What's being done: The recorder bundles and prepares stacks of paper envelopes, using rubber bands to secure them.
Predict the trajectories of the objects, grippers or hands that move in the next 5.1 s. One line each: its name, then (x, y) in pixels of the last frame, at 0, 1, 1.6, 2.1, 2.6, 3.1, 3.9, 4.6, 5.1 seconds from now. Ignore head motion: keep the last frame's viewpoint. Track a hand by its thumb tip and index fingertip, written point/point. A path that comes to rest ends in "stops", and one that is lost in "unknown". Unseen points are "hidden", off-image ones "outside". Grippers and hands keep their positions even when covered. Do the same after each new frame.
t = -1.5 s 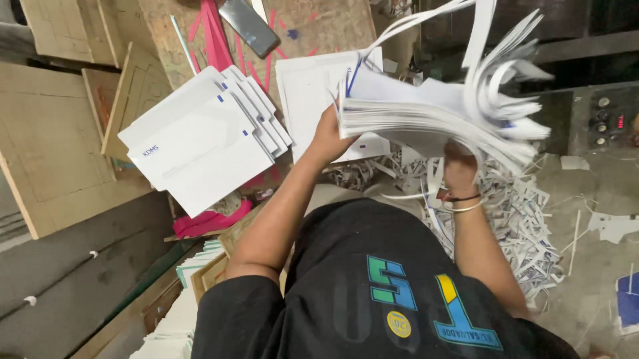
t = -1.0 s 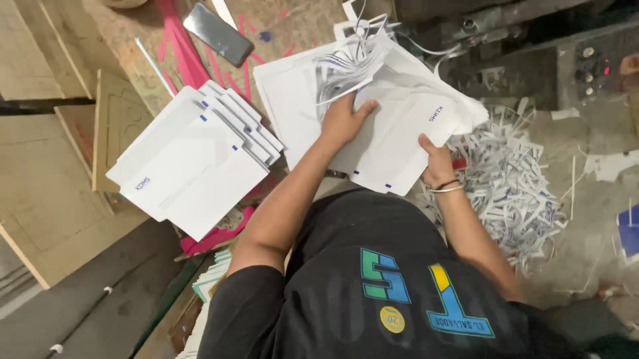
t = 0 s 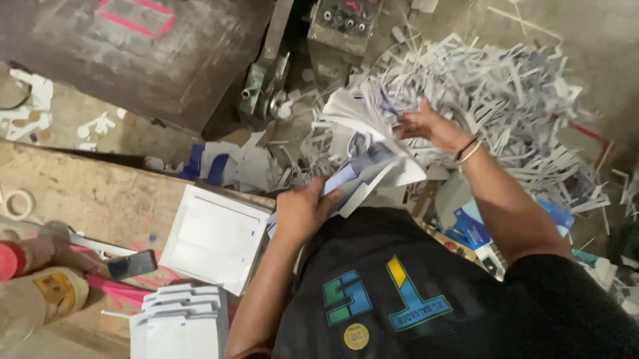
stack of white and blue envelope blanks: (344, 175) (258, 228) (255, 249) (253, 269) (245, 244) (252, 249) (240, 272) (239, 259) (239, 268)
bunch of white paper trim strips: (364, 125) (243, 182) (246, 225) (232, 245) (226, 218) (238, 224) (238, 237) (254, 215) (229, 238)
left hand: (337, 190)/(322, 182) (249, 269)/(238, 269) (267, 265)/(239, 263) (265, 251)/(258, 253) (266, 237)/(258, 236) (274, 239)/(266, 242) (261, 256)/(250, 258) (261, 248)/(249, 247) (252, 252)/(248, 253)
right hand: (428, 96)/(400, 117) (284, 183)/(269, 172) (280, 210)/(265, 207) (274, 246)/(241, 229) (278, 218)/(249, 209) (273, 232)/(265, 217) (283, 213)/(255, 206) (292, 190)/(280, 185) (269, 242)/(224, 217)

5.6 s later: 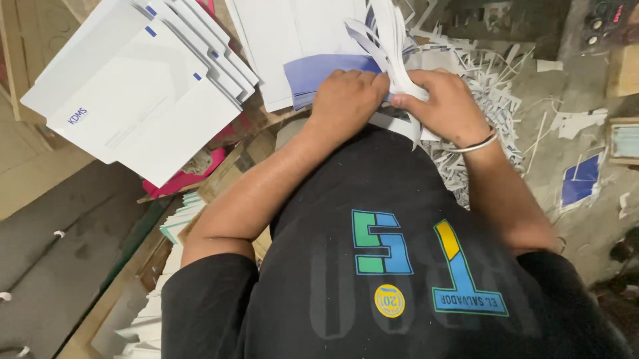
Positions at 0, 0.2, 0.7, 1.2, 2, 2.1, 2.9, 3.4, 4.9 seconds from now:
stack of white and blue envelope blanks: (334, 74) (337, 69) (341, 71) (340, 69) (366, 87) (389, 98) (341, 109) (353, 100) (355, 99)
bunch of white paper trim strips: (391, 55) (399, 41) (413, 50) (404, 60) (426, 62) (446, 71) (441, 112) (449, 103) (415, 68)
left hand: (377, 91)/(375, 86) (376, 90)/(372, 89) (374, 90)/(374, 89) (373, 92)/(374, 88) (396, 115)/(395, 112) (409, 119)/(407, 117) (389, 133)/(388, 127) (382, 130)/(381, 127) (391, 126)/(387, 123)
right hand: (393, 100)/(399, 75) (396, 86)/(405, 77) (404, 70)/(418, 74) (407, 99)/(422, 81) (409, 125)/(424, 104) (423, 124)/(435, 114) (432, 115)/(416, 121) (474, 112)/(446, 122) (406, 129)/(424, 112)

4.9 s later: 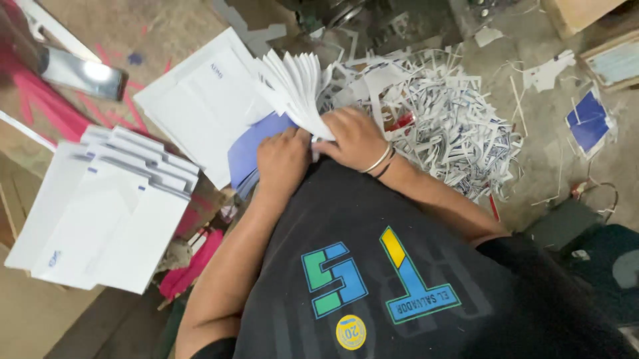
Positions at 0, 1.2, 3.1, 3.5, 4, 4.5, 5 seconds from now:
stack of white and blue envelope blanks: (268, 138) (274, 147) (335, 169) (283, 148) (286, 149) (288, 149) (193, 222)
bunch of white paper trim strips: (298, 95) (301, 108) (481, 152) hidden hidden hidden hidden
left hand: (309, 145)/(304, 145) (305, 150)/(301, 153) (321, 205)/(315, 192) (260, 213)/(242, 210) (258, 194)/(222, 188) (247, 209)/(230, 205) (147, 257)/(128, 258)
right hand: (317, 143)/(325, 124) (317, 148)/(320, 134) (490, 138)/(530, 122) (325, 127)/(320, 117) (313, 138)/(315, 124) (313, 140)/(313, 119) (200, 200)/(187, 181)

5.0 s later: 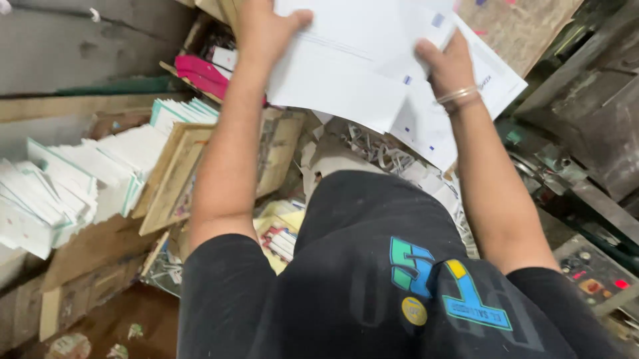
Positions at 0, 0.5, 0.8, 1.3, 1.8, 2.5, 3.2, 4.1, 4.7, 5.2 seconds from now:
stack of white and blue envelope blanks: (349, 55) (312, 35) (367, 24) stops
stack of white and blue envelope blanks: (474, 90) (474, 90) (458, 69) (554, 52) (536, 56) (516, 62) outside outside outside outside
bunch of white and blue paper trim strips: hidden hidden hidden hidden hidden hidden hidden hidden outside (588, 320)
left hand: (315, 21)/outside (272, 22)/outside (298, 27)/outside (435, 120)/(419, 93) (426, 111)/(413, 93) (437, 28)/(413, 8) (605, 185)/(594, 178) (616, 339)/(628, 345) (632, 329)/outside (606, 242)/(627, 251)
right hand: (421, 47)/(428, 23) (417, 90)/(442, 66) (482, 80)/(495, 75) (483, 63)/(495, 54) (473, 56)/(480, 52) (490, 86)/(489, 84) outside outside outside outside

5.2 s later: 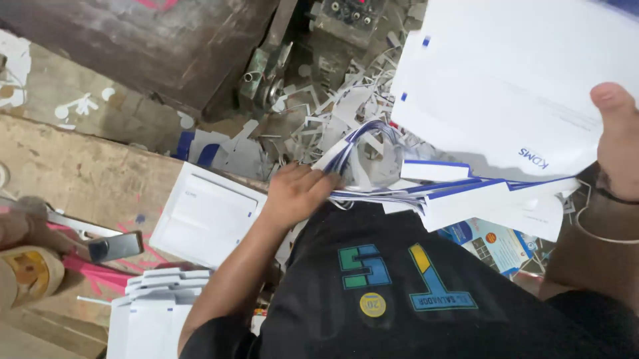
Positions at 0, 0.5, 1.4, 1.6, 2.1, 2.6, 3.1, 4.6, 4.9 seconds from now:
stack of white and blue envelope blanks: (509, 90) (425, 128) (376, 179) (330, 218) (248, 290) (255, 283) (268, 256) (438, 167) (435, 173)
bunch of white and blue paper trim strips: (429, 194) (503, 172) (440, 164) (365, 188) (280, 284) (282, 292) (287, 280) (477, 174) (467, 187)
left hand: (331, 194)/(336, 176) (402, 131)/(413, 88) (328, 202)/(332, 184) (298, 233)/(294, 221) (268, 305)/(240, 312) (267, 310)/(246, 288) (259, 272)/(258, 257) (454, 168)/(450, 164) (454, 179)/(448, 176)
right hand: (592, 95)/(584, 94) (449, 119)/(437, 102) (434, 145)/(425, 139) (360, 180)/(350, 180) (262, 262)/(254, 270) (268, 273)/(258, 278) (274, 263)/(268, 261) (489, 159)/(480, 147) (485, 173)/(473, 164)

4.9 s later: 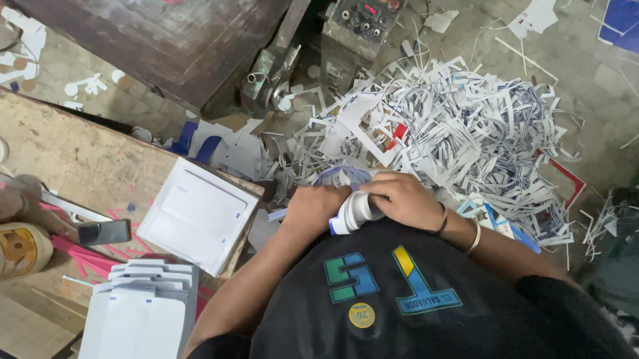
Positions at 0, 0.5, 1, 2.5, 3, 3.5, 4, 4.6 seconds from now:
stack of white and blue envelope blanks: (324, 194) (331, 200) (348, 200) (321, 214) (233, 239) (212, 277) (230, 233) (227, 226)
bunch of white and blue paper trim strips: (354, 211) (369, 211) (389, 205) (347, 230) (371, 152) (434, 108) hidden hidden
left hand: (344, 202)/(341, 198) (339, 198)/(340, 194) (342, 198)/(343, 195) (323, 226)/(323, 218) (232, 269)/(223, 261) (219, 309)/(195, 300) (208, 272)/(195, 278) (207, 266)/(197, 268)
right hand: (374, 198)/(363, 188) (373, 194)/(375, 185) (404, 186)/(402, 186) (363, 222)/(367, 209) (403, 128)/(410, 119) (429, 129)/(432, 93) (253, 208)/(246, 198) (255, 194)/(252, 187)

